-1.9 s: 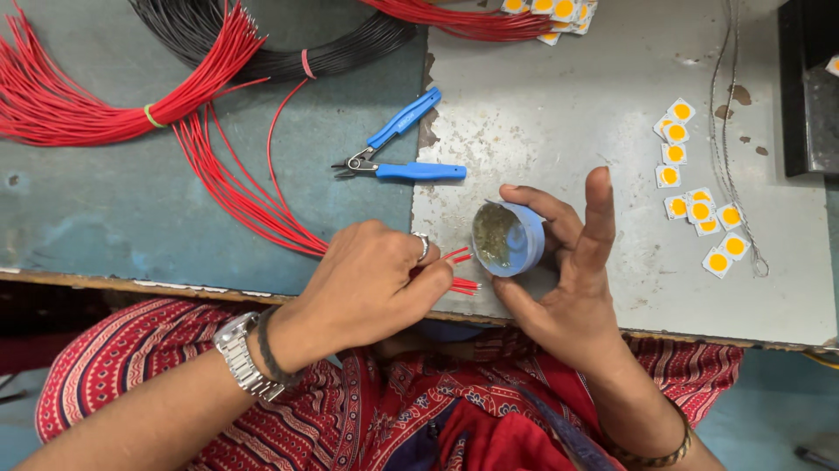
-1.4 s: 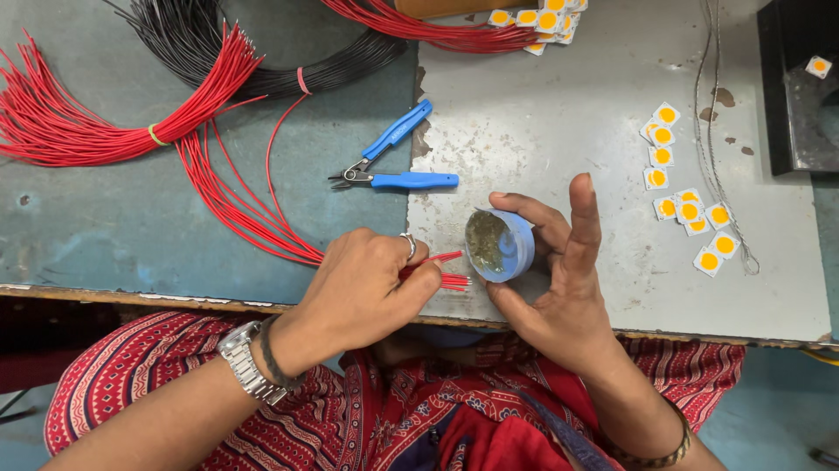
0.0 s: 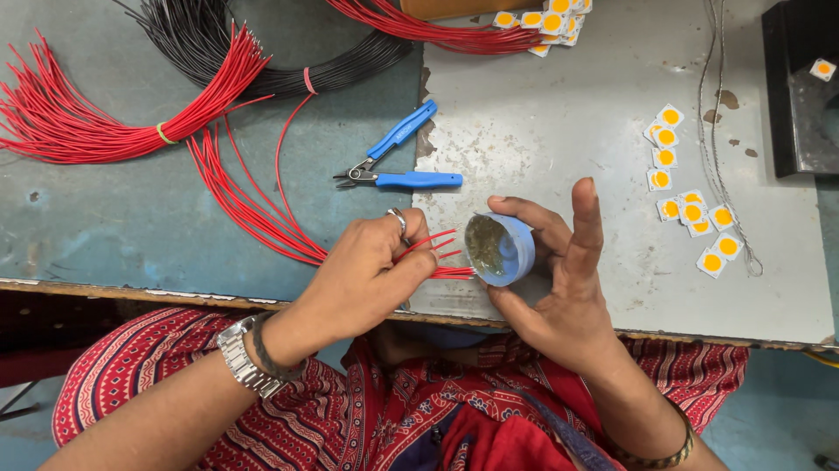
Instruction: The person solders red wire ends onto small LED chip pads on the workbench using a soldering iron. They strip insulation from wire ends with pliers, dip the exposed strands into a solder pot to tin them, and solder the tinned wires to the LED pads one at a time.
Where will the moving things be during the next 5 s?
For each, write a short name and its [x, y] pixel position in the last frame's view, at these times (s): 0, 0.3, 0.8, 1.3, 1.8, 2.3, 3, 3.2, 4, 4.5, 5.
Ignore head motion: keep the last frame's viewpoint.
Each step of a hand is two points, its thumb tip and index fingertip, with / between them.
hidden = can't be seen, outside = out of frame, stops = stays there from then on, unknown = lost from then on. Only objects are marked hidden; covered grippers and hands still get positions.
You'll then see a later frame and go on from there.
small blue flux cup: [499, 249] [491, 259] [497, 251] [489, 262] [504, 243] [515, 238] [506, 247] [505, 246] [497, 260] [507, 248] [513, 247]
left hand: [428, 256]/[409, 264] [433, 252]/[411, 261] [437, 253]/[407, 263] [440, 257]/[418, 264] [440, 260]/[419, 264] [444, 251]/[413, 264] [436, 257]/[405, 266] [436, 259]/[405, 266] [448, 266]/[412, 271] [445, 264]/[409, 268] [438, 264]/[402, 269]
right hand: [488, 278]/[591, 183] [485, 288]/[581, 194] [490, 284]/[583, 188] [483, 291]/[573, 199] [494, 278]/[597, 179] [495, 268]/[615, 175] [491, 277]/[605, 183] [490, 277]/[604, 182] [489, 287]/[594, 210] [496, 281]/[615, 189] [497, 281]/[632, 177]

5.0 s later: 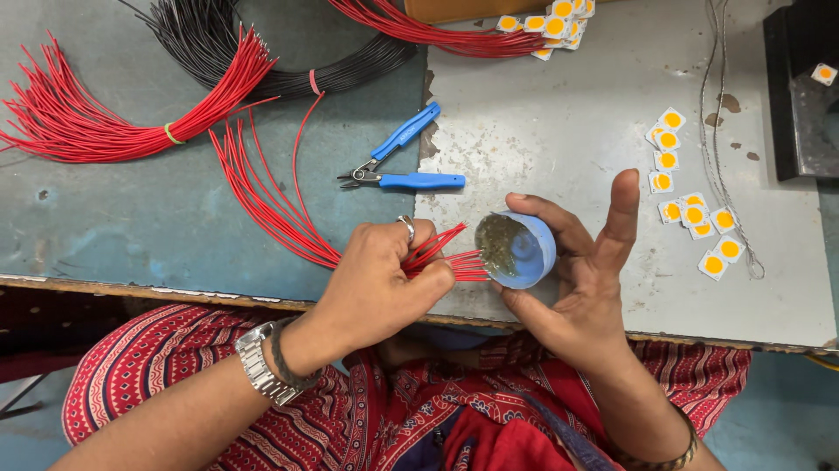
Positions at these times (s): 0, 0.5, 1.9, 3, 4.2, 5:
left hand: [440, 265]/[405, 269] [443, 266]/[407, 269] [439, 261]/[419, 257] [438, 265]/[413, 262] [436, 262]/[405, 269] [442, 259]/[413, 261]
right hand: [499, 282]/[633, 180] [512, 275]/[657, 186] [508, 270]/[643, 176] [496, 283]/[615, 192] [507, 275]/[642, 184] [497, 286]/[617, 198]

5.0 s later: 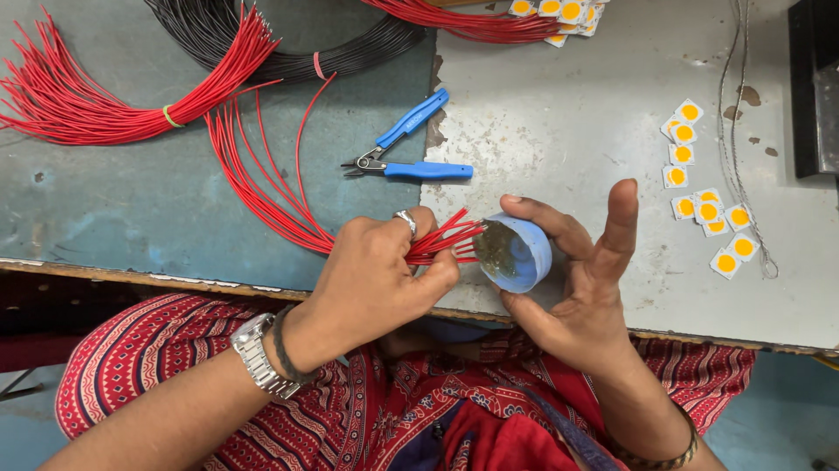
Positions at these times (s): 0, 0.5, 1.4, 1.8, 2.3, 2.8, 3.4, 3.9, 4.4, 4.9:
small blue flux cup: [513, 253] [523, 239] [528, 235] [528, 239] [518, 249] [516, 247] [518, 248] [522, 243] [536, 235] [671, 28]
small loose bunch of red wires: [313, 238] [311, 237] [311, 233] [313, 235] [315, 237] [316, 237] [315, 236] [313, 236] [308, 236] [296, 233]
left hand: [446, 250]/[417, 252] [443, 251]/[410, 253] [442, 251]/[413, 251] [440, 255]/[408, 252] [442, 252]/[409, 251] [442, 254]/[412, 252] [441, 254]/[405, 251] [440, 255]/[407, 250] [427, 245]/[413, 251] [446, 240]/[435, 228]
right hand: [502, 280]/[632, 191] [508, 271]/[642, 178] [510, 268]/[651, 171] [510, 269]/[651, 181] [510, 278]/[644, 186] [507, 279]/[641, 186] [506, 280]/[650, 189] [507, 276]/[648, 181] [510, 267]/[654, 174] [640, 62]/outside

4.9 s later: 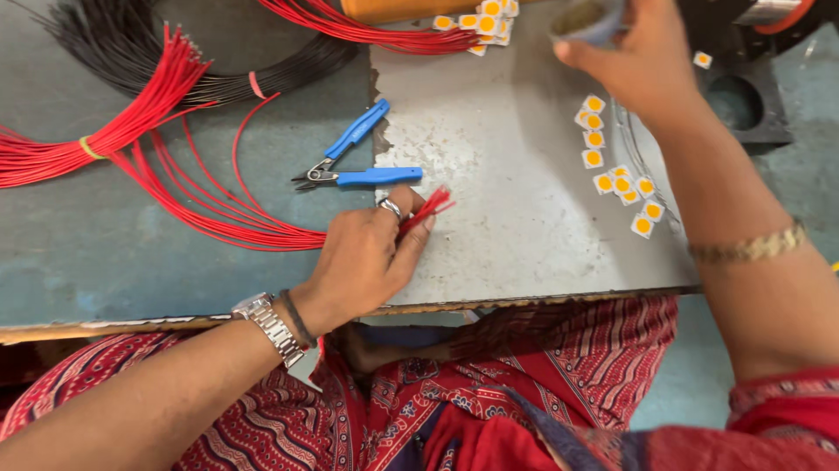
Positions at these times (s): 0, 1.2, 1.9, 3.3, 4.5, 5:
small loose bunch of red wires: [275, 235] [297, 171] [333, 169] [347, 171] [344, 172] [340, 172]
white and yellow LED chip: [593, 158] hidden [517, 223] hidden [524, 232] [523, 236]
white and yellow LED chip: [594, 139] [512, 167] [539, 172] stops
left hand: [424, 224]/[412, 215] [461, 169]/[428, 167] [483, 217]/[480, 202] [492, 243]/[510, 222] [490, 242]/[510, 223] [492, 251]/[506, 225]
right hand: [563, 56]/[593, 2] [534, 197]/[519, 158] [545, 236]/[533, 207] [569, 249]/[578, 216] outside [738, 273]/[727, 280]

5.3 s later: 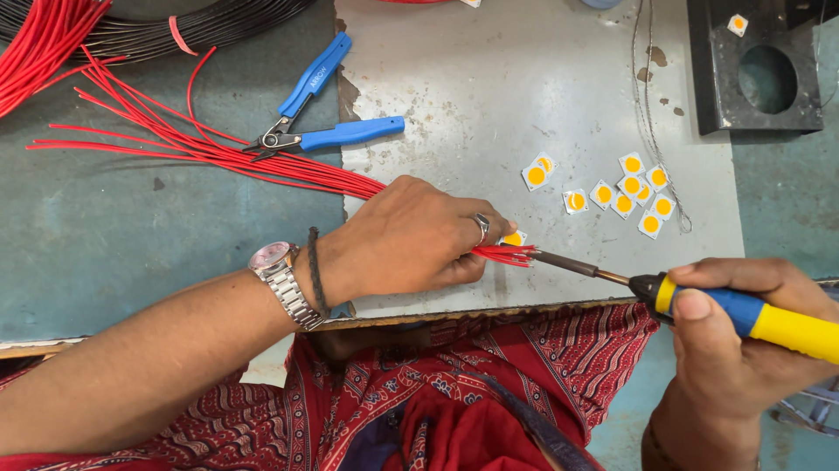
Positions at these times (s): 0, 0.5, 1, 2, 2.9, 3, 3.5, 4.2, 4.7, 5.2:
small loose bunch of red wires: [296, 171] [296, 170] [297, 171] [277, 177] [328, 166] stops
yellow and blue soldering iron: [682, 300] [674, 298] [680, 299] [578, 154] [611, 185] [611, 186] [664, 211] [700, 284] [690, 263] [695, 278]
white and yellow LED chip: [514, 239] [514, 239] [513, 241] [465, 63] stops
white and yellow LED chip: [535, 177] [535, 177] [535, 177] [531, 198] [528, 219] stops
left hand: [476, 268]/[483, 239] [477, 269]/[474, 244] [476, 268]/[476, 244] [481, 153]/[465, 143] [488, 252]/[499, 227] [488, 254]/[500, 225] [488, 252]/[515, 216] [486, 255]/[514, 210] [487, 254]/[498, 217] [492, 252]/[484, 227]
right hand: [693, 288]/[695, 286] [677, 282]/[685, 286] [692, 293]/[702, 298] [533, 211]/[545, 183] [532, 231]/[587, 197] [532, 230]/[586, 197] [607, 241]/[651, 212] [732, 290]/[736, 273] [716, 269]/[712, 264] [694, 281]/[700, 273]

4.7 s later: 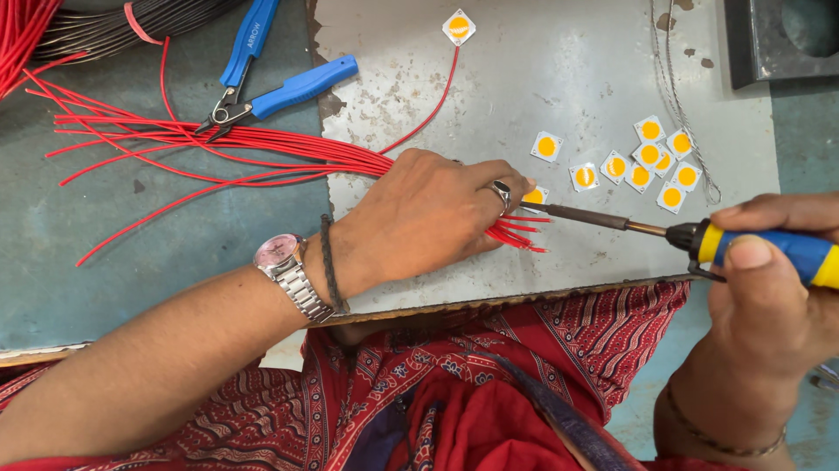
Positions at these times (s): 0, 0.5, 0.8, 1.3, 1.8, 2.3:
small loose bunch of red wires: [312, 152] [311, 152] [311, 151] [313, 151] [292, 151] [280, 155]
yellow and blue soldering iron: [718, 245] [723, 264] [701, 263] [737, 268] [784, 209] [600, 84]
white and yellow LED chip: [534, 198] [533, 198] [534, 197] [533, 199] [528, 165] [484, 18]
white and yellow LED chip: [547, 147] [547, 147] [547, 147] [547, 147] [547, 147] [552, 124]
left hand: [491, 241]/[501, 201] [495, 239]/[486, 212] [493, 238]/[485, 213] [492, 239]/[488, 209] [488, 200]/[493, 170] [499, 147]/[494, 128]
right hand: [749, 252]/[744, 244] [721, 268]/[729, 256] [711, 267]/[723, 257] [728, 264]/[742, 245] [773, 234]/[795, 186] [567, 153]/[573, 101]

